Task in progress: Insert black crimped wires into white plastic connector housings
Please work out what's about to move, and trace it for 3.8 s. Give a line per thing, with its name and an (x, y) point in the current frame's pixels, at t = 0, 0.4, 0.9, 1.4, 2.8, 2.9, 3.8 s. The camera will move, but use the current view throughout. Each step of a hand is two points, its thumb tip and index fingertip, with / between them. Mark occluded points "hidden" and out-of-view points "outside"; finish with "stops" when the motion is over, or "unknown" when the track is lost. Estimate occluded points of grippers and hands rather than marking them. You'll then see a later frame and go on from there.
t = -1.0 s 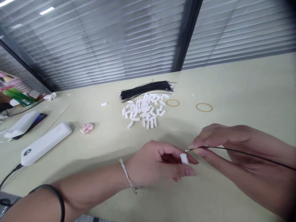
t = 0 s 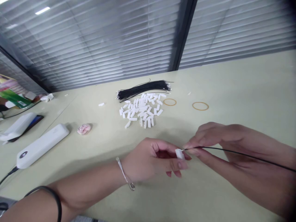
black crimped wire: (241, 154) (241, 156) (241, 157) (239, 158) (235, 133) (235, 153) (236, 170)
left hand: (200, 177)/(187, 166) (193, 167)/(191, 163) (209, 178)/(186, 164) (206, 180)/(188, 165) (192, 167)/(189, 164) (194, 169)/(189, 166) (193, 171)/(190, 172)
right hand: (187, 148)/(189, 148) (187, 150)/(185, 151) (186, 148)/(184, 150) (187, 153)/(188, 152) (185, 142)/(193, 148) (185, 148)/(192, 152) (194, 160)/(192, 162)

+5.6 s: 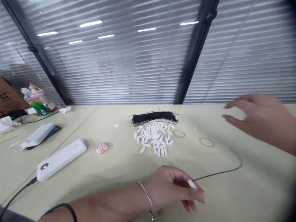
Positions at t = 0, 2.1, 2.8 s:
white plastic connector housing: (192, 185) (193, 182) (198, 189)
black crimped wire: (237, 168) (230, 170) (228, 174)
black crimped wire: hidden (232, 176) (230, 183)
left hand: (216, 204)/(202, 195) (205, 180)/(200, 188) (212, 191)/(208, 195)

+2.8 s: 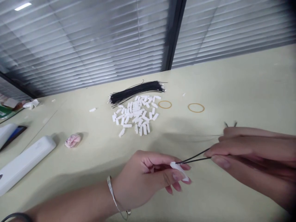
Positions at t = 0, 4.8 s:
black crimped wire: (220, 145) (208, 148)
black crimped wire: (222, 156) (217, 164)
left hand: (198, 175)/(192, 175) (187, 175)/(188, 184)
right hand: (212, 160)/(206, 156) (197, 167)/(195, 167)

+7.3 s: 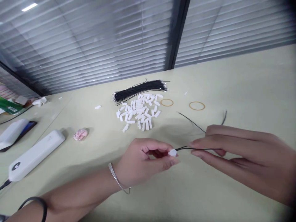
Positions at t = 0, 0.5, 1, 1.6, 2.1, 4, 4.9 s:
white plastic connector housing: (173, 153) (165, 147) (175, 177) (146, 139) (150, 132) (160, 143) (164, 150)
black crimped wire: (210, 141) (217, 147) (208, 113) (142, 119) (133, 108) (144, 110) (149, 114)
black crimped wire: (217, 149) (227, 153) (211, 114) (143, 119) (135, 111) (145, 107) (151, 110)
black crimped wire: hidden hidden hidden hidden hidden (213, 102) (200, 113)
left hand: (187, 165)/(178, 163) (177, 153)/(178, 152) (179, 184)/(181, 188) (141, 137)/(155, 146) (153, 128)/(157, 133) (165, 146)/(153, 141) (168, 154)/(158, 148)
right hand: (196, 156)/(189, 148) (205, 152)/(221, 157) (210, 100)/(200, 108) (140, 133)/(152, 141) unknown

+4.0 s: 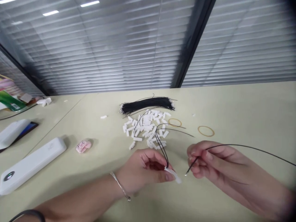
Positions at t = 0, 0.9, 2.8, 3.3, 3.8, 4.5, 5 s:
white plastic connector housing: (173, 175) (177, 183) (178, 187) (178, 185) (177, 185) (174, 180) (174, 178)
black crimped wire: (156, 133) (160, 136) (166, 136) (167, 136) (169, 135) (168, 134) (166, 135)
black crimped wire: (157, 129) (162, 133) (169, 135) (171, 136) (173, 135) (171, 134) (169, 134)
black crimped wire: (238, 146) (218, 149) hidden (219, 183) (220, 178) (216, 177) (214, 173)
left hand: (182, 183)/(164, 169) (183, 190)/(170, 179) (183, 192)/(172, 185) (186, 199)/(170, 184) (184, 195)/(170, 183) (179, 183)/(171, 165) (180, 185)/(173, 170)
right hand: (195, 155)/(188, 158) (182, 164)/(189, 164) unknown

